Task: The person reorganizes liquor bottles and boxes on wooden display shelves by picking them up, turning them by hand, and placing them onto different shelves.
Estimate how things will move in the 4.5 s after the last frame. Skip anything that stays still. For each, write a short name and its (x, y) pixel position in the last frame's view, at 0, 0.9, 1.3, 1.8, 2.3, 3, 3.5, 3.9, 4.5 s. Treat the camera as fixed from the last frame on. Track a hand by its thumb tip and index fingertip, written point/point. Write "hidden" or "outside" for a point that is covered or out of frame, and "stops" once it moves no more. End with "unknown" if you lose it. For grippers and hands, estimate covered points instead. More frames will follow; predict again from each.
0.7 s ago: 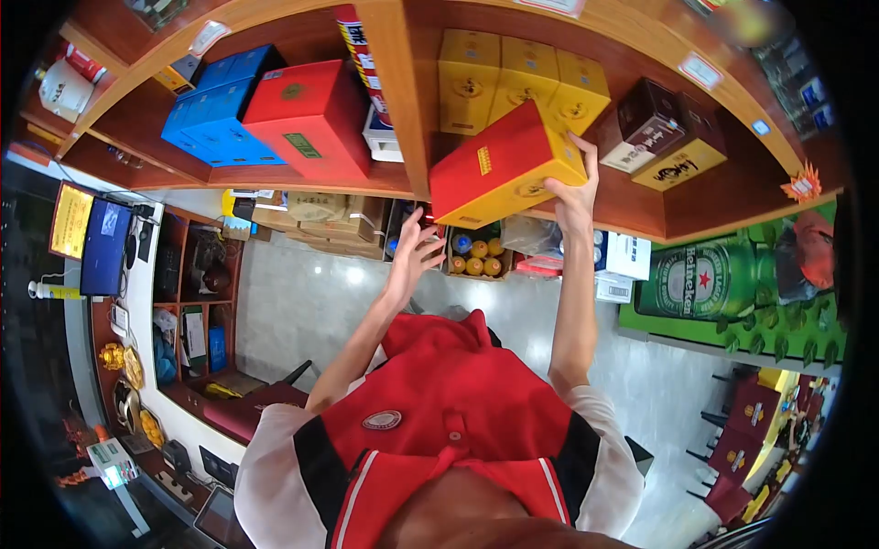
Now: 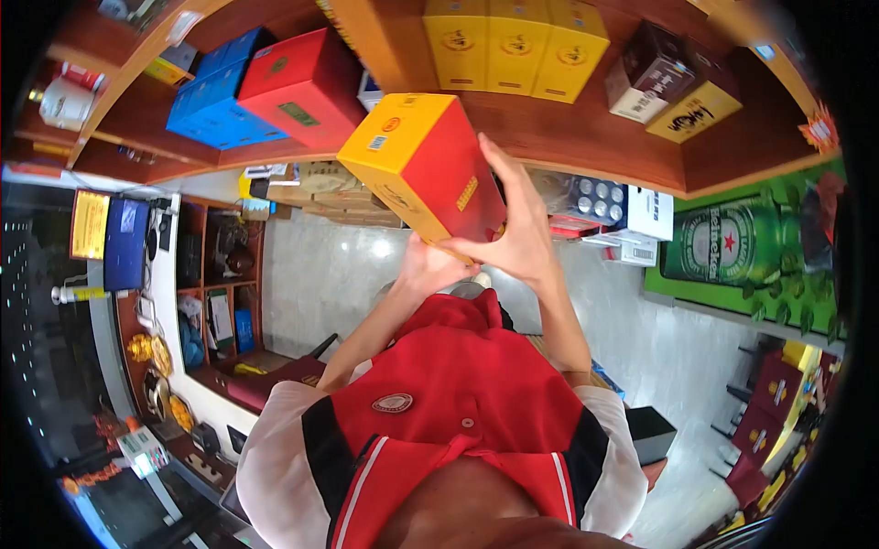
yellow and red liquor box: (423, 167) (123, 259) (69, 237) (41, 173) (50, 142) (59, 110) stops
left hand: (422, 211)/(466, 207) (143, 306)/(145, 280) (95, 260)/(88, 258) (54, 190)/(52, 187) (57, 161)/(49, 163) (64, 137)/(65, 131) (63, 139)/(64, 132) (78, 199)/(73, 193) (228, 263)/(228, 268)
right hand: (447, 241)/(490, 137) (137, 295)/(117, 237) (78, 266)/(57, 225) (42, 195)/(31, 163) (48, 160)/(46, 127) (64, 120)/(63, 88) (60, 124)/(61, 95) (95, 211)/(93, 214) (283, 346)/(276, 343)

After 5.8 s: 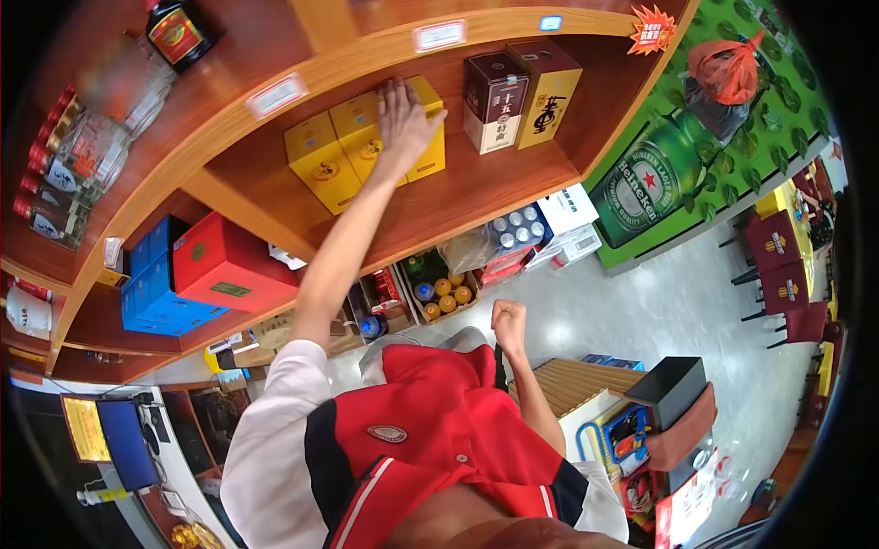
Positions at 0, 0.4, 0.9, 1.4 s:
yellow and red liquor box: (424, 130) (444, 129) (496, 167) (478, 232)
left hand: (441, 112)/(408, 83) (442, 134)/(424, 85) (467, 187)/(454, 119) (382, 207)/(386, 180)
right hand: (502, 320)/(493, 325) (527, 297)/(519, 302) (485, 236)/(520, 167) (488, 277)/(466, 240)

